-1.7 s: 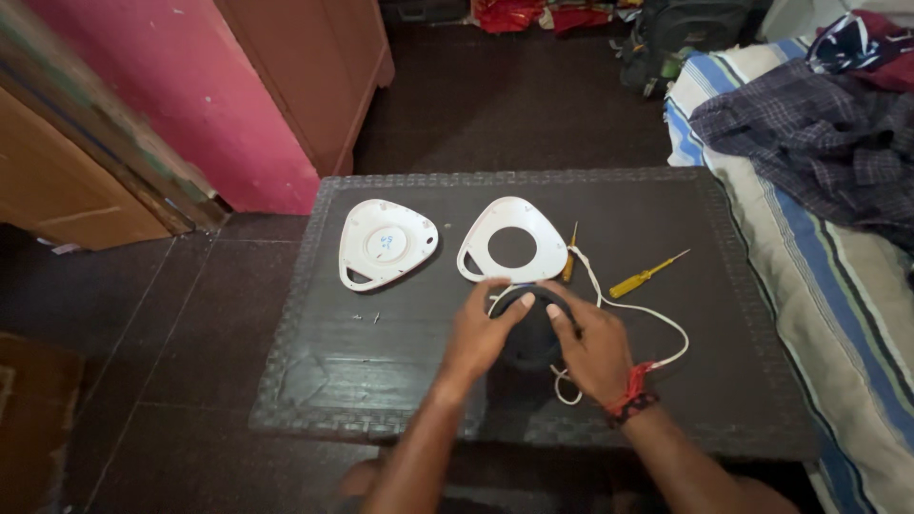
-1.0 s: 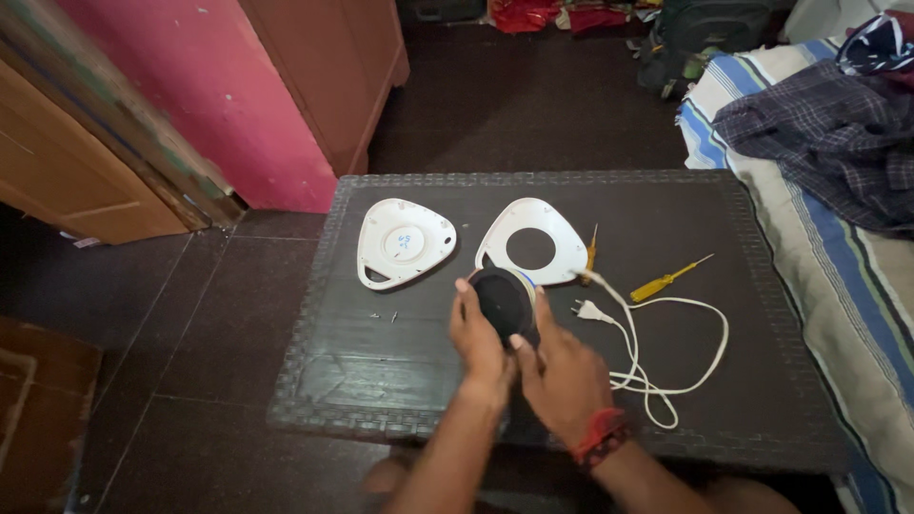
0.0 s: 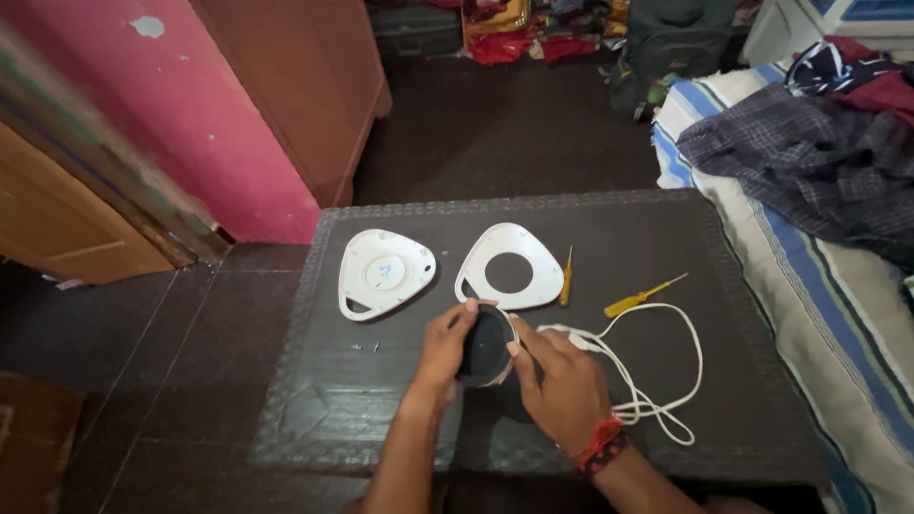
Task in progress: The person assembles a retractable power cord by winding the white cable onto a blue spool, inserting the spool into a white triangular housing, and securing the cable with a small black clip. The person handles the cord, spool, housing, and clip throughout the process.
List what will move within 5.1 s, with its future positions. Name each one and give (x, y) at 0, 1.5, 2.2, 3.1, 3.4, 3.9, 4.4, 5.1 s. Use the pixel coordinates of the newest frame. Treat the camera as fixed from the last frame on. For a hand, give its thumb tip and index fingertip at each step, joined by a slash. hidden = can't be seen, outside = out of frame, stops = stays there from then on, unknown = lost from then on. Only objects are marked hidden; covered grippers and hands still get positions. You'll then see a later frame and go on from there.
black and blue cable spool: (486, 344) (421, 312) (368, 321) (391, 362) (522, 465) (513, 479) (484, 421) (471, 391)
white power cord with plug: (650, 374) (615, 376) (619, 327) (712, 344) (770, 411) (782, 438) (764, 417) (742, 394)
long yellow screwdriver: (641, 297) (641, 297) (661, 287) (679, 313) stops
left hand: (473, 303)/(493, 307) (391, 286)/(401, 279) (319, 320)/(330, 308) (371, 335)/(376, 325) (532, 434)/(532, 412) (512, 441)/(511, 416) (441, 389)/(467, 372) (426, 381)/(449, 363)
right hand: (515, 349)/(515, 317) (581, 332)/(581, 344) (662, 319)/(664, 338) (717, 365)/(767, 328) (567, 426)/(552, 367) (552, 449)/(535, 422) (489, 484)/(509, 392) (495, 443)/(504, 378)

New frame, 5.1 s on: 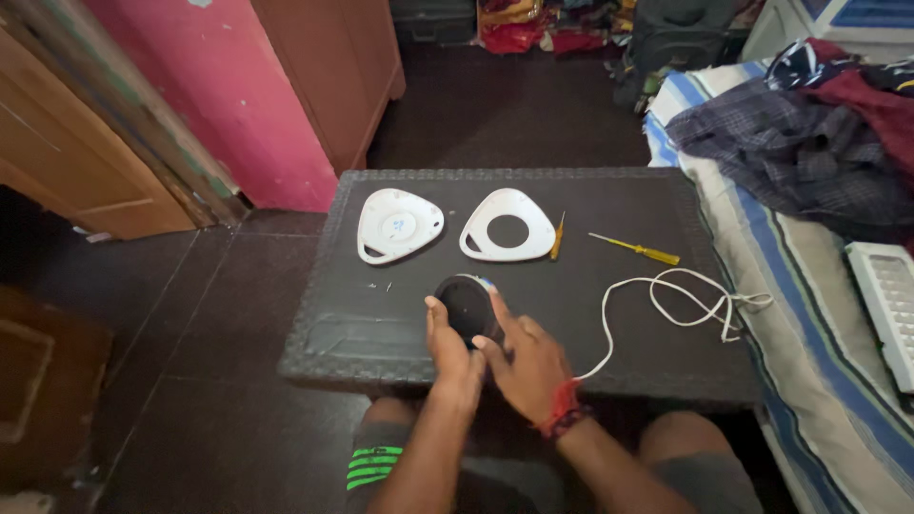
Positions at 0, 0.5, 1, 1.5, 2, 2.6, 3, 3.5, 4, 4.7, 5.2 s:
black and blue cable spool: (467, 310) (520, 333) (491, 316) (506, 325) (493, 315) (504, 315) (528, 326) (509, 321) (506, 311) (501, 311) (485, 310)
white power cord with plug: (678, 297) (678, 295) (678, 301) (680, 301) (685, 315) (684, 308) (685, 327) (672, 326) (679, 315) (676, 337) (648, 377)
left hand: (428, 305)/(448, 295) (525, 308)/(509, 292) (463, 288)/(472, 298) (508, 301)/(506, 291) (459, 302)/(481, 293) (478, 284)/(489, 287) (523, 306)/(509, 278) (486, 298)/(484, 278) (496, 280)/(496, 266) (469, 281)/(498, 275) (452, 289)/(497, 283)
right hand: (486, 340)/(495, 291) (532, 313)/(516, 288) (507, 318)/(510, 281) (526, 311)/(512, 284) (507, 316)/(514, 276) (517, 315)/(523, 273) (539, 308)/(530, 282) (517, 315)/(527, 278) (557, 293)/(551, 271) (552, 291)/(544, 281) (493, 341)/(509, 283)

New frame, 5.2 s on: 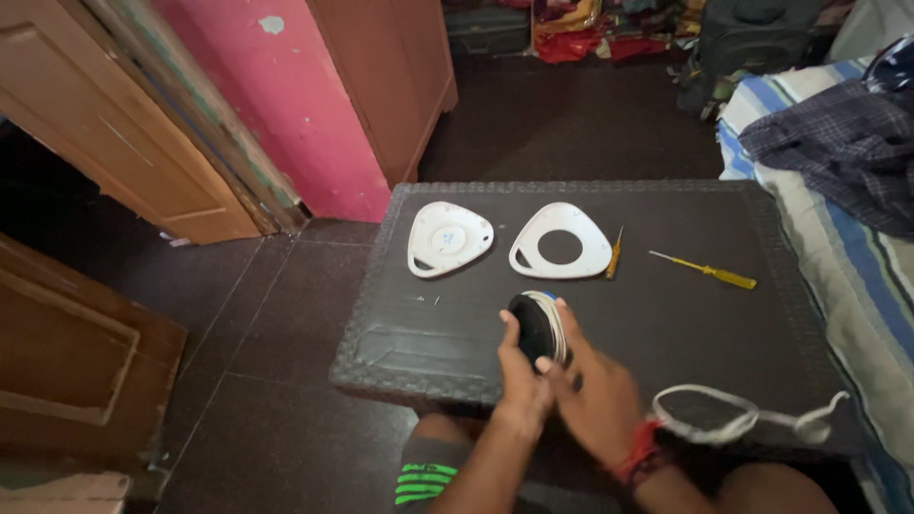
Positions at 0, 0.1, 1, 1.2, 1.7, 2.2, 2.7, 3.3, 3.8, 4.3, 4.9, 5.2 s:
black and blue cable spool: (537, 330) (544, 324) (568, 341) (565, 339) (573, 341) (553, 326) (570, 346) (420, 316) (390, 319) (382, 318) (505, 356) (584, 393)
white power cord with plug: (721, 417) (714, 430) (746, 406) (740, 406) (736, 412) (728, 452) (748, 422) (700, 317) (698, 296) (665, 294) (674, 305) (665, 331)
left hand: (502, 307)/(550, 302) (508, 315)/(547, 309) (551, 305)/(559, 300) (552, 303)/(557, 297) (548, 302)/(561, 303) (512, 304)/(529, 305) (566, 318)/(571, 298) (383, 305)/(391, 290) (347, 322)/(355, 316) (336, 319)/(351, 305) (490, 310)/(513, 306) (590, 351)/(603, 347)
right hand: (545, 364)/(564, 304) (551, 353)/(575, 300) (587, 326)/(593, 303) (590, 333)/(593, 306) (583, 337)/(589, 300) (563, 341)/(585, 293) (587, 347)/(591, 297) (722, 306)/(702, 321) (789, 285)/(788, 320) (752, 299)/(750, 313) (735, 302)/(714, 314) (710, 308)/(688, 311)

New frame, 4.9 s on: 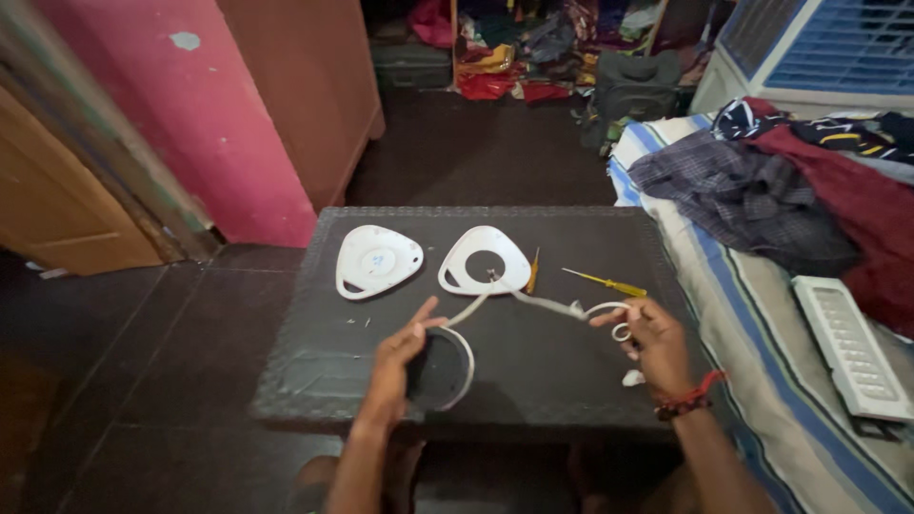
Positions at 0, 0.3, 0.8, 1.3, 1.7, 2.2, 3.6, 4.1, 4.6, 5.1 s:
black and blue cable spool: (436, 368) (509, 398) (531, 392) (536, 392) (525, 383) (511, 386) (506, 386) (497, 380) (462, 366) (468, 369)
white power cord with plug: (583, 311) (578, 336) (568, 340) (559, 343) (538, 320) (528, 327) (526, 332) (519, 352) (554, 346) (558, 353)
left hand: (420, 325)/(442, 320) (513, 357)/(525, 353) (551, 366)/(542, 341) (558, 366)/(550, 356) (530, 342)/(527, 338) (515, 338)/(510, 339) (501, 335)/(501, 339) (491, 331)/(486, 335) (453, 321)/(452, 327) (456, 322)/(454, 325)
right hand: (630, 306)/(615, 317) (612, 312)/(595, 317) (594, 323)/(574, 326) (569, 327)/(570, 311) (536, 355)/(533, 333) (554, 341)/(539, 311) (534, 337)/(523, 351) (534, 351)/(542, 375) (620, 325)/(613, 357) (602, 341)/(609, 344)

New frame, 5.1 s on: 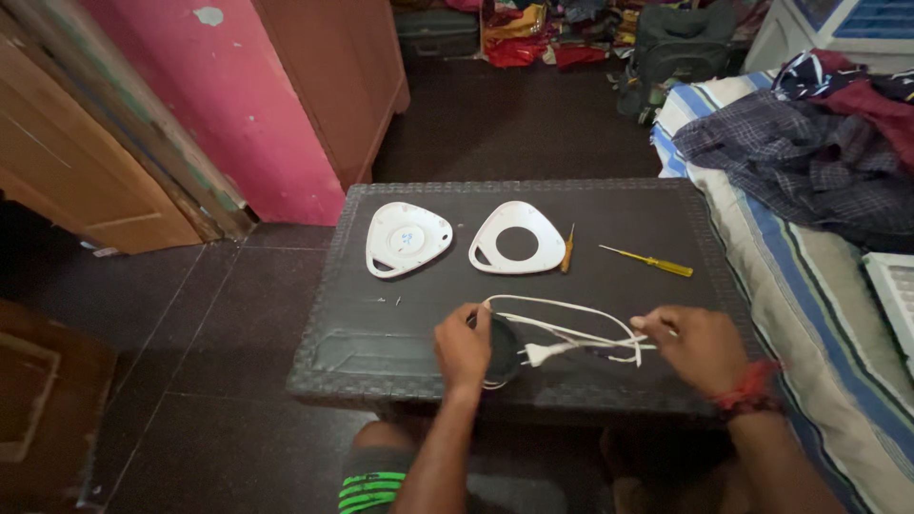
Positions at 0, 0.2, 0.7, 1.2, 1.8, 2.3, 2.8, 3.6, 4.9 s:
black and blue cable spool: (494, 351) (488, 352) (475, 351) (486, 345) (511, 354) (508, 371) (485, 331) (539, 339) (461, 312)
white power cord with plug: (588, 336) (616, 319) (619, 320) (600, 361) (678, 317) (664, 334) (633, 362) (684, 416) (596, 390)
left hand: (482, 303)/(479, 306) (480, 301)/(478, 304) (462, 300)/(459, 305) (494, 306)/(487, 307) (534, 330)/(528, 309) (525, 341)/(523, 325) (453, 286)/(465, 286) (527, 316)/(514, 295) (427, 280)/(460, 281)
right hand: (637, 324)/(644, 327) (710, 294)/(693, 292) (730, 301)/(715, 317) (691, 316)/(726, 304) (714, 294)/(697, 302) (541, 344)/(527, 319) (527, 351)/(519, 314) (554, 325)/(545, 293) (595, 313)/(578, 309)

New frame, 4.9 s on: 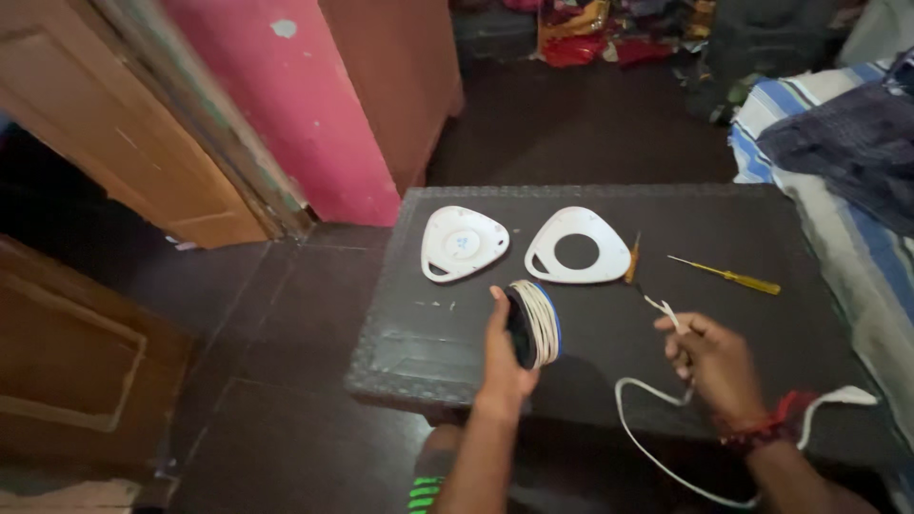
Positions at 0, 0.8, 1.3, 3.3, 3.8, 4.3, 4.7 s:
black and blue cable spool: (530, 324) (598, 366) (604, 370) (562, 321) (468, 277) (435, 273) (437, 260)
white power cord with plug: (671, 414) (724, 496) (722, 498) (722, 326) stops
white triangular housing half with blue mark: (463, 243) (463, 243) (463, 243) (463, 243) (463, 243) (467, 245) (528, 280)
left hand: (496, 290)/(530, 292) (599, 337)/(609, 331) (608, 343)/(615, 336) (537, 301)/(531, 298) (445, 280)/(452, 277) (413, 283)/(422, 279) (411, 261)/(420, 253)
right hand: (676, 332)/(656, 327) (661, 343)/(642, 339) (637, 347)/(631, 342) unknown

